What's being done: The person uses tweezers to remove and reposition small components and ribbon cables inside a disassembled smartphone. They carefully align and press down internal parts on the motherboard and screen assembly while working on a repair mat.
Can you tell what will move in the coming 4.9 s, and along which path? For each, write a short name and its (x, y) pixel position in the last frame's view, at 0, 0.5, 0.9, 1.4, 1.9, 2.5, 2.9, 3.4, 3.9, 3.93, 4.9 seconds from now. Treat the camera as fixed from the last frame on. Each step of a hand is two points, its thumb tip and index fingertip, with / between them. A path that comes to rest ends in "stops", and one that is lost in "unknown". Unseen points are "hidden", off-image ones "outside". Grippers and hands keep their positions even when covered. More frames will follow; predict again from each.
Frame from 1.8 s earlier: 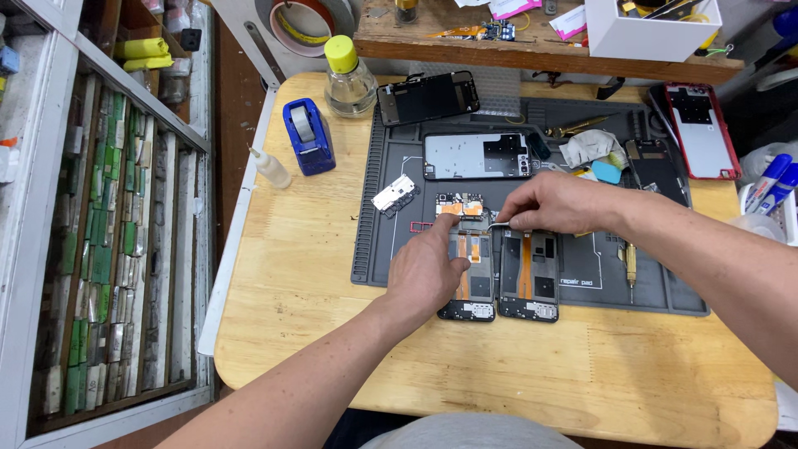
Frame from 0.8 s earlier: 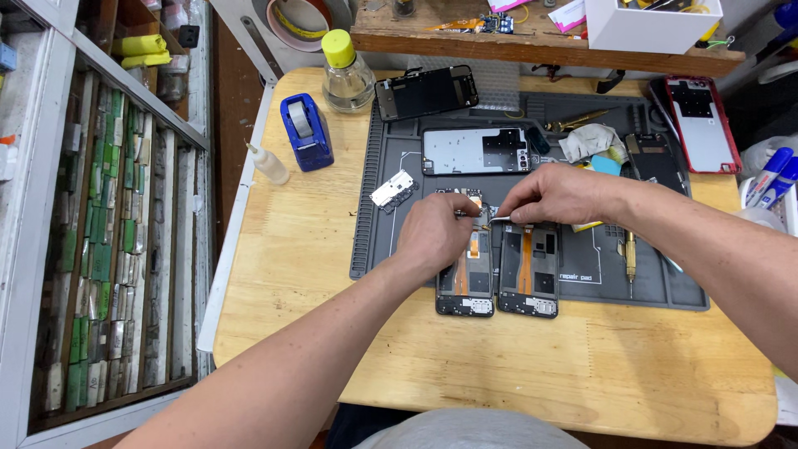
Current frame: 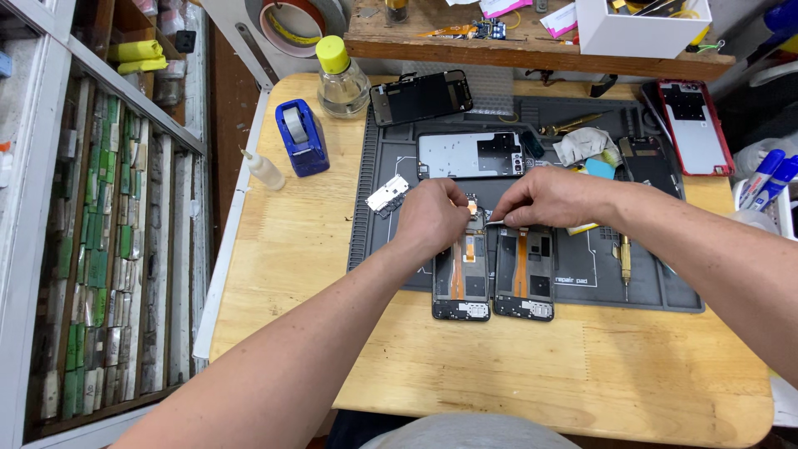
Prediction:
metal tweezers: (501, 223) (500, 221) (500, 221) (502, 220) (500, 246) stops
left hand: (464, 214)/(461, 209) (477, 228)/(467, 221) (470, 221)/(463, 218) (469, 230)/(463, 223) (471, 231)/(463, 224) (471, 230)/(463, 225) (472, 225)/(473, 219) (466, 243)/(474, 229) stops
right hand: (506, 225)/(494, 221) (502, 223)/(490, 220) (504, 224)/(490, 221) (504, 226)/(491, 216) (504, 255)/(497, 238) (505, 258)/(495, 240) (505, 258)/(497, 243) (503, 259)/(498, 240) (503, 261)/(498, 241) (503, 260)/(498, 240) (502, 249)/(492, 237)

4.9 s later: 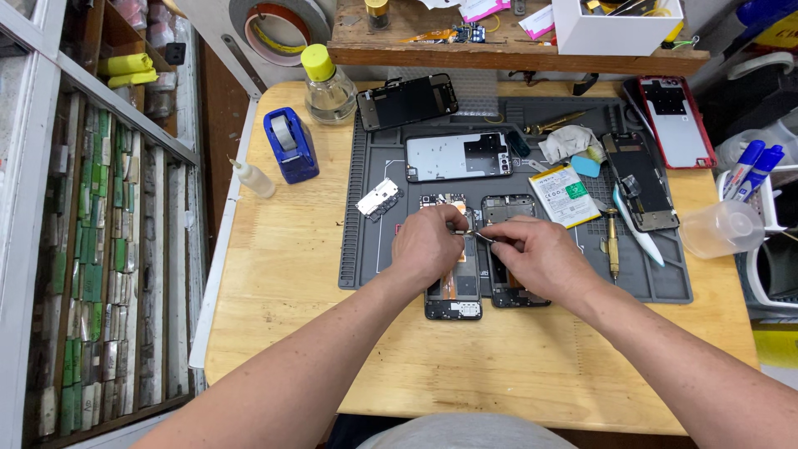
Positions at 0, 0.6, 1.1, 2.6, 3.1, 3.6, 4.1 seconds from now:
metal tweezers: (494, 241) (528, 232) (558, 244) (491, 224) stops
black phone frame with orange ribbon, no motherboard: (514, 249) (528, 248) (537, 248) (300, 250) stops
left hand: (455, 242)/(463, 226) (512, 260)/(501, 253) (528, 252)/(516, 259) (404, 240)/(398, 231) (461, 236)/(463, 221) (460, 235)/(464, 226) (462, 231)/(461, 219)
right hand: (493, 245)/(483, 233) (528, 243)/(523, 226) (559, 229)/(552, 214) (496, 234)/(489, 221) stops

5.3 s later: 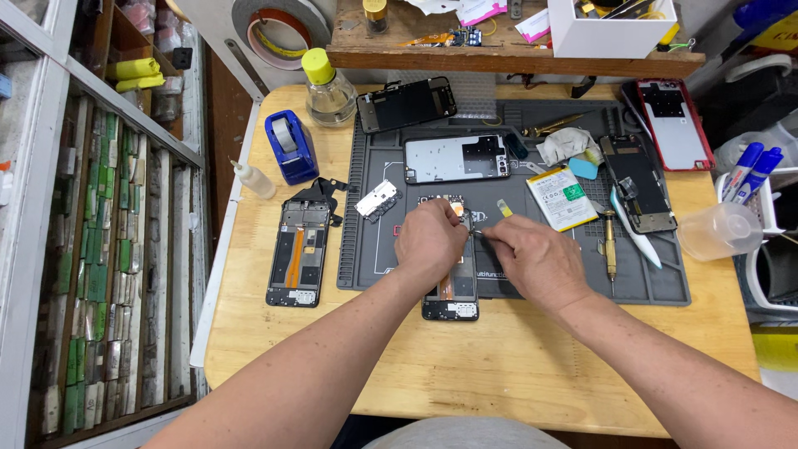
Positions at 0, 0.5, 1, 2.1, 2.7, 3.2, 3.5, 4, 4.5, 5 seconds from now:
left hand: (459, 231)/(454, 227) (459, 228)/(453, 227) (462, 231)/(453, 227) (457, 250)/(454, 228) stops

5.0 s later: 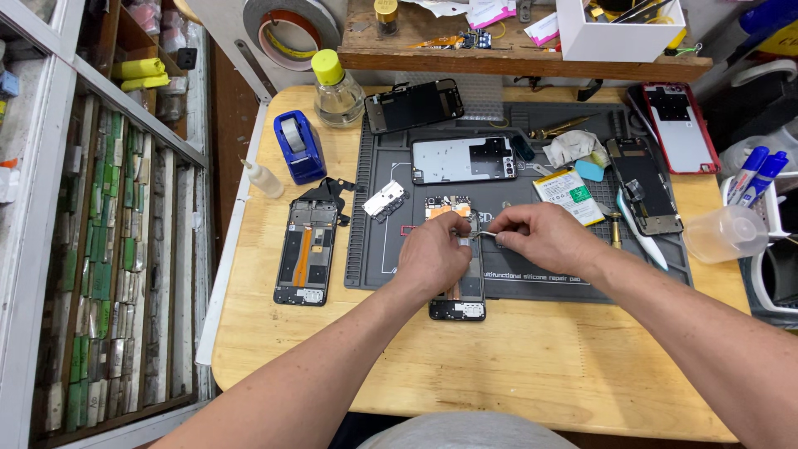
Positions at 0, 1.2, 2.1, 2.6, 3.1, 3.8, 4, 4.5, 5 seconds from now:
left hand: (465, 252)/(465, 231) (461, 257)/(472, 241) (459, 247)/(461, 232) (459, 250)/(462, 226) (457, 237)/(467, 224) (462, 239)/(460, 233) stops

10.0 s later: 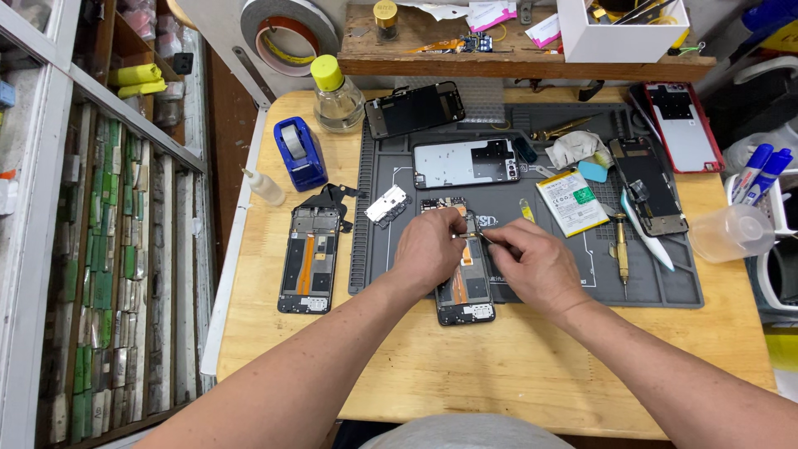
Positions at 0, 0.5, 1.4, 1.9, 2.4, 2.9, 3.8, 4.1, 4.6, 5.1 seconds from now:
left hand: (461, 243)/(461, 231) (464, 242)/(464, 230) (467, 241)/(466, 230) (462, 251)/(457, 233) (490, 283)/(454, 247) (463, 290)/(462, 243) (462, 263)/(463, 248) (458, 267)/(468, 250) (471, 241)/(463, 234) (474, 248)/(462, 243)
right hand: (493, 248)/(488, 235) (503, 245)/(501, 233) (497, 230)/(491, 225) (494, 231)/(487, 223) (495, 234)/(488, 223) (506, 254)/(498, 244) (503, 248)/(494, 241) stops

